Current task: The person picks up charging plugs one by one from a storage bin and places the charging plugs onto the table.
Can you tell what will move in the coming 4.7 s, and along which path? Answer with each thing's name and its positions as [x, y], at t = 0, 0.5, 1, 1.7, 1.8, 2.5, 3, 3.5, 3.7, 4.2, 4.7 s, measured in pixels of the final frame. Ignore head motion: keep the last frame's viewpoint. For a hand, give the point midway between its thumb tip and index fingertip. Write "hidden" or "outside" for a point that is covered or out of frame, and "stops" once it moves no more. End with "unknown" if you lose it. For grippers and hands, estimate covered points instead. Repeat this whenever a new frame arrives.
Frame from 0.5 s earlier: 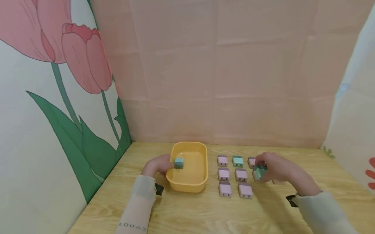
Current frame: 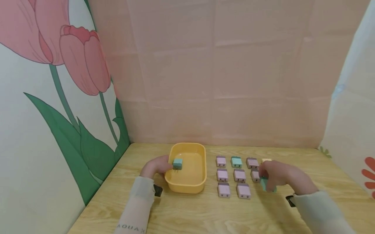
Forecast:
teal charging plug: [266, 184] [265, 189] stops
right hand: [276, 182] [276, 187] [273, 189] [272, 190] [272, 189] [272, 190] [272, 190] [271, 188] [272, 187] [262, 176] unknown

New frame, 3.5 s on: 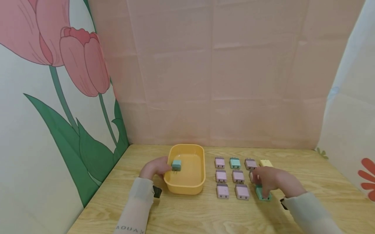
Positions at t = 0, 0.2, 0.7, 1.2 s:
right hand: [269, 189] [270, 188] [260, 177] unknown

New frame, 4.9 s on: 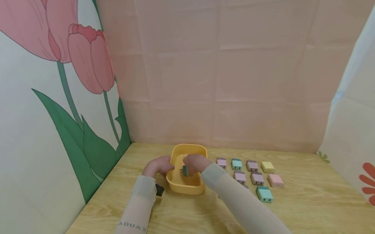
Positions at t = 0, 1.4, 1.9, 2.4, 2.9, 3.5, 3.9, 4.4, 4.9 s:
teal charging plug: [185, 170] [185, 171] [186, 173] [186, 174] [187, 173] [197, 164] [211, 162] [234, 167] [261, 175]
right hand: [199, 171] [196, 172] [197, 174] [197, 174] [198, 174] [207, 167] [220, 165] [242, 171] [270, 177]

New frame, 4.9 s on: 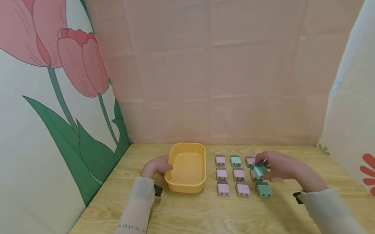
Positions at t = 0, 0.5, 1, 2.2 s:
teal charging plug: [259, 171] [278, 177] [284, 188] hidden
right hand: [268, 173] [292, 177] [298, 187] unknown

